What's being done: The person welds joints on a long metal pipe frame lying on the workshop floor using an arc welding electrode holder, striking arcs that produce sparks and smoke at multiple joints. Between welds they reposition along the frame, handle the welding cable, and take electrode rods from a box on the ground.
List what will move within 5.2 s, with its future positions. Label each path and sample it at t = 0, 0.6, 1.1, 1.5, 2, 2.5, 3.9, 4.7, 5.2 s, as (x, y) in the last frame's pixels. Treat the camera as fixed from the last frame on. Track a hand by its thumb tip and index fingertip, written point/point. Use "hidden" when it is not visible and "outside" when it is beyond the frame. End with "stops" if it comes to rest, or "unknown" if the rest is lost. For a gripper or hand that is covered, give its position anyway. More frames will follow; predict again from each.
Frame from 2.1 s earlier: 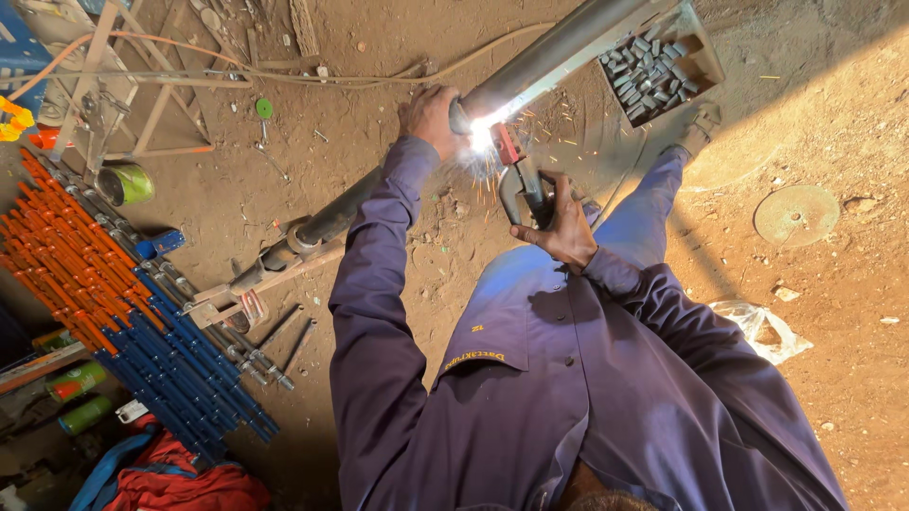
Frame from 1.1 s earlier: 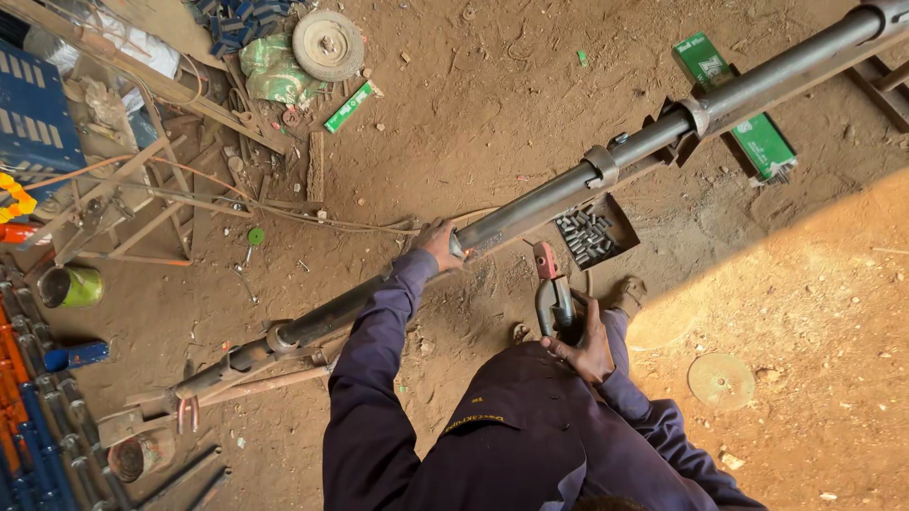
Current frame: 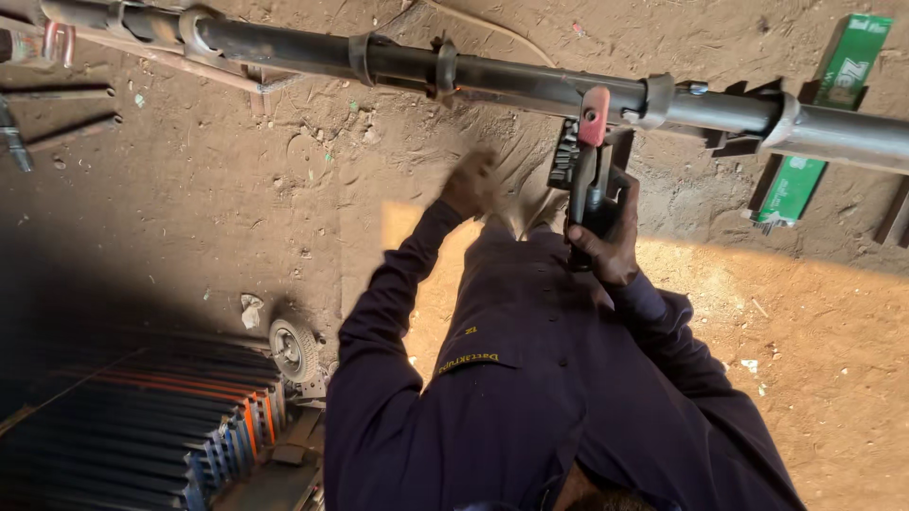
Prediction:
red-tipped electrode holder: (591, 170) (578, 124) (579, 51) (541, 54) (525, 72) (522, 71) (523, 69) (485, 128) (479, 126)
welding cable: (511, 34) (459, 232) (475, 227) (507, 227) (508, 234) (510, 237) (468, 241) (376, 264) (373, 269)
left hand: (497, 195)/(496, 153) (488, 231)/(483, 220) (491, 240)/(482, 234) (508, 272)/(498, 263) (511, 281)/(501, 272) (515, 283)/(503, 274) (477, 264)/(470, 252) (409, 254)/(400, 243) (408, 259)/(401, 247)
right hand: (567, 228)/(606, 168) (568, 169)/(603, 84) (590, 102)/(588, 30) (558, 84)/(554, 49) (542, 91)/(539, 71) (535, 91)/(531, 70) (528, 123)/(541, 61) (456, 171)/(510, 127) (451, 168)/(503, 127)

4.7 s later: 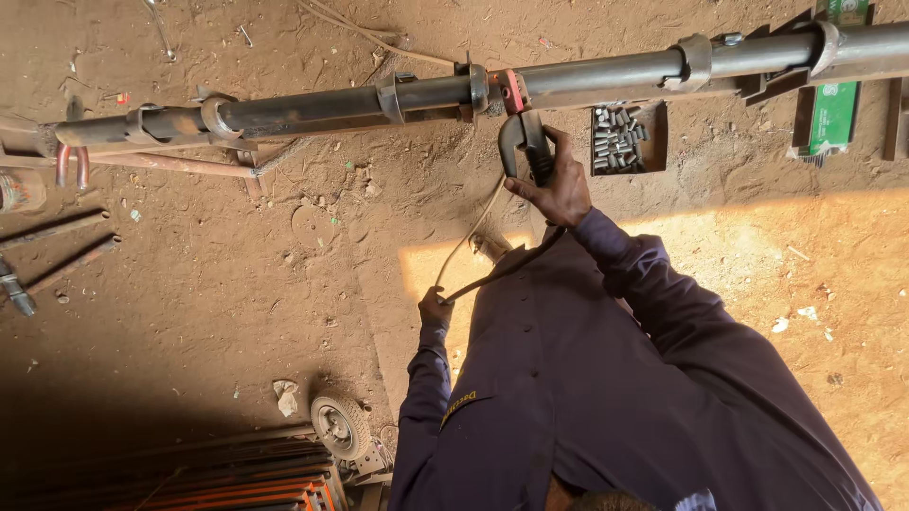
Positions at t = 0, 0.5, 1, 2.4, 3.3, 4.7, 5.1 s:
red-tipped electrode holder: (524, 135) (516, 135) (509, 135) (502, 133) (545, 152) outside outside
welding cable: (445, 299) (446, 302) (444, 283) (444, 283) (450, 282) (513, 266) (522, 236)
left hand: (456, 288)/(445, 280) (457, 293)/(446, 283) (454, 287)/(446, 279) (459, 293)/(447, 284) (466, 291)/(457, 283) (596, 263)/(596, 246) (752, 200)/(750, 193)
right hand: (506, 184)/(547, 128) (498, 184)/(538, 131) (491, 174)/(529, 123) (484, 179)/(525, 126) (530, 195)/(568, 146) outside/(889, 249) outside

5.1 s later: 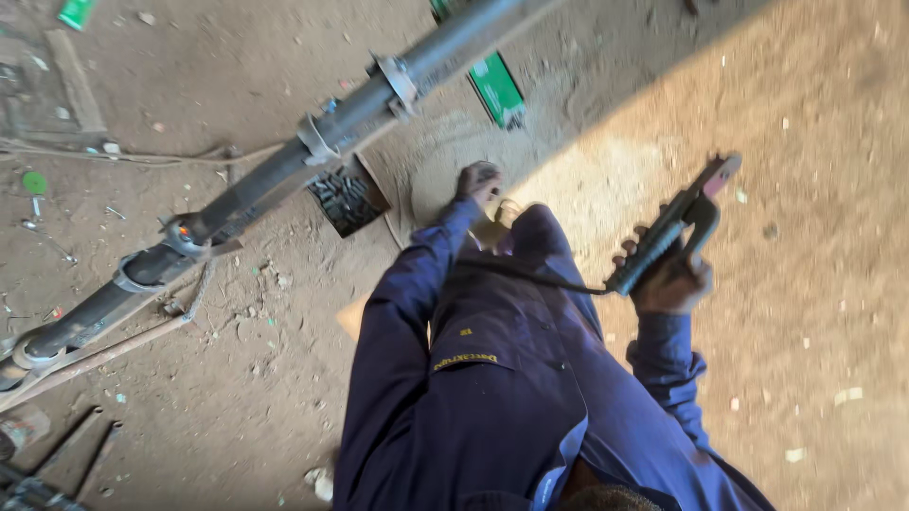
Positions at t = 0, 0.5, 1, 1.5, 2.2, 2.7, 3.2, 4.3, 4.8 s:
red-tipped electrode holder: (676, 227) (720, 136) (676, 132) (596, 162) (535, 217) (491, 235) (403, 271) (353, 335) (360, 321)
thin electrode rod: hidden (510, 120) (525, 150) (521, 257) (447, 396) (458, 398) (436, 375) (248, 388) (254, 369)
left hand: (507, 167)/(504, 160) (517, 100)/(518, 110) (552, 163)/(550, 174) (523, 289)/(518, 291) (397, 400)/(397, 394) (436, 396)/(435, 388) (409, 354)/(405, 345) (270, 372)/(266, 355) (277, 357)/(275, 340)
right hand: (699, 254)/(661, 208) (729, 163)/(700, 140) (687, 167)/(664, 131) (618, 202)/(591, 151) (559, 243)/(539, 215) (510, 257)/(484, 233) (430, 286)/(400, 260) (370, 356)/(347, 332) (378, 351)/(363, 312)

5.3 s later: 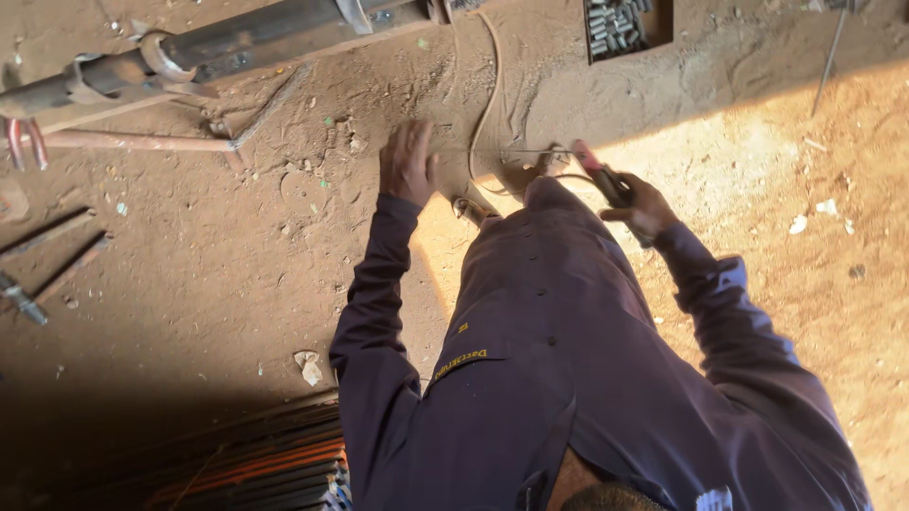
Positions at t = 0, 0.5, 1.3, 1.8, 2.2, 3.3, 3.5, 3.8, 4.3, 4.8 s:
red-tipped electrode holder: (602, 176) (670, 206) (599, 205) (587, 205) (597, 213) (645, 255) (659, 251) (682, 244) (668, 219) (643, 221)
long steel pipe: (270, 28) outside outside outside outside outside stops
thin electrode rod: (500, 150) (617, 128) (567, 133) (551, 127) (575, 134) (632, 182) (646, 178) (667, 165) (639, 147) (617, 147)
small metal cylinder: hidden hidden hidden hidden hidden hidden hidden hidden (380, 11) outside
left hand: (434, 151)/(424, 114) (369, 49)/outside (298, 32)/(299, 24) (298, 35)/(301, 23) (292, 57)/(284, 27) (563, 34)/(577, 13) (565, 30)/(575, 12) (581, 36)/(595, 11) (387, 5)/outside outside
right hand: (601, 218)/(611, 180) (655, 200)/(661, 193) (586, 198)/(592, 202) (573, 200)/(586, 200) (582, 208)/(603, 210) (635, 243)/(638, 250) (650, 239)/(652, 244) (675, 228)/(675, 233) (657, 206)/(652, 215) (632, 211)/(633, 217)

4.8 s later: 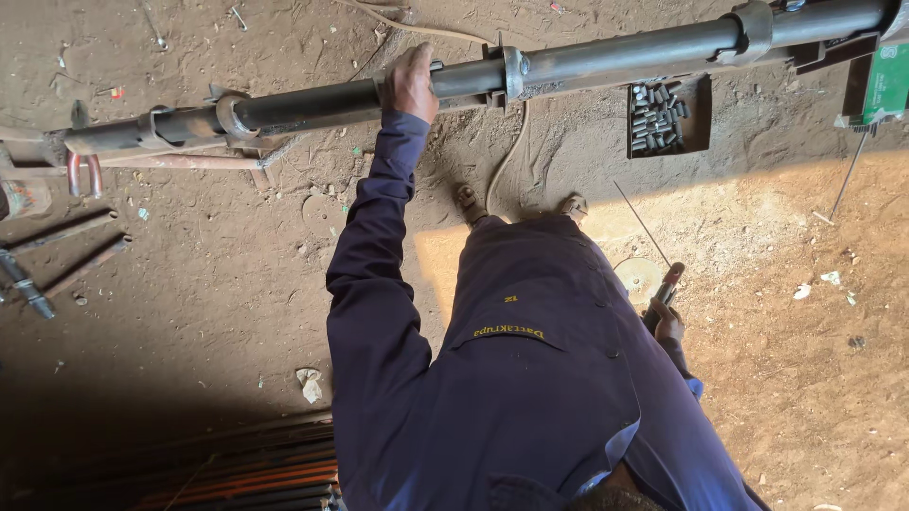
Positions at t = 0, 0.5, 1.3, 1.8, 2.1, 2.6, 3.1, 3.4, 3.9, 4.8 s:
red-tipped electrode holder: (662, 297) (720, 357) (776, 304) (797, 184) (791, 139) (675, 157) (639, 148) (631, 144) (635, 155) (684, 166)
thin electrode rod: (642, 223) (799, 303) (892, 236) (863, 4) outside (512, 125) (501, 104) (502, 102) (505, 113) (547, 128)
left hand: (423, 65)/(428, 38) (432, 67)/(436, 41) (439, 66)/(439, 37) (433, 64)/(420, 34) (418, 61)/(406, 32) (506, 220)/(489, 214) (544, 280)/(523, 276) (524, 247)/(504, 245) (527, 265)/(509, 262) (541, 263)/(520, 259)
right hand: (653, 287)/(652, 290) (723, 341)/(721, 346) (738, 299)/(807, 302) (738, 216)/(803, 173) (740, 194)/(791, 120) (689, 217)/(686, 117) (646, 208)/(643, 107) (637, 204)/(639, 103) (647, 212)/(642, 114) (690, 224)/(687, 129)

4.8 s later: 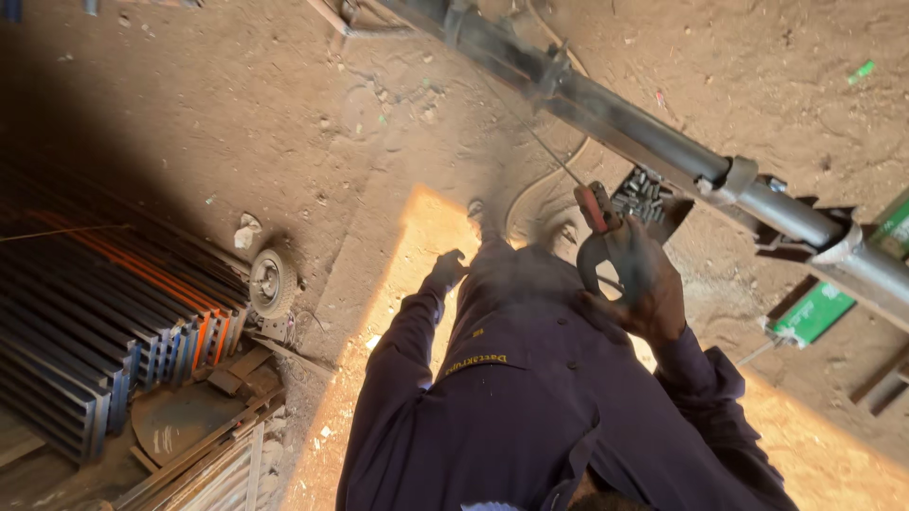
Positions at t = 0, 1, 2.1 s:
red-tipped electrode holder: (608, 244) (616, 215) (615, 209)
thin electrode rod: (537, 138) (543, 87) (548, 92)
right hand: (583, 293)/(626, 215) (583, 269)/(651, 191) (583, 263)/(644, 180)

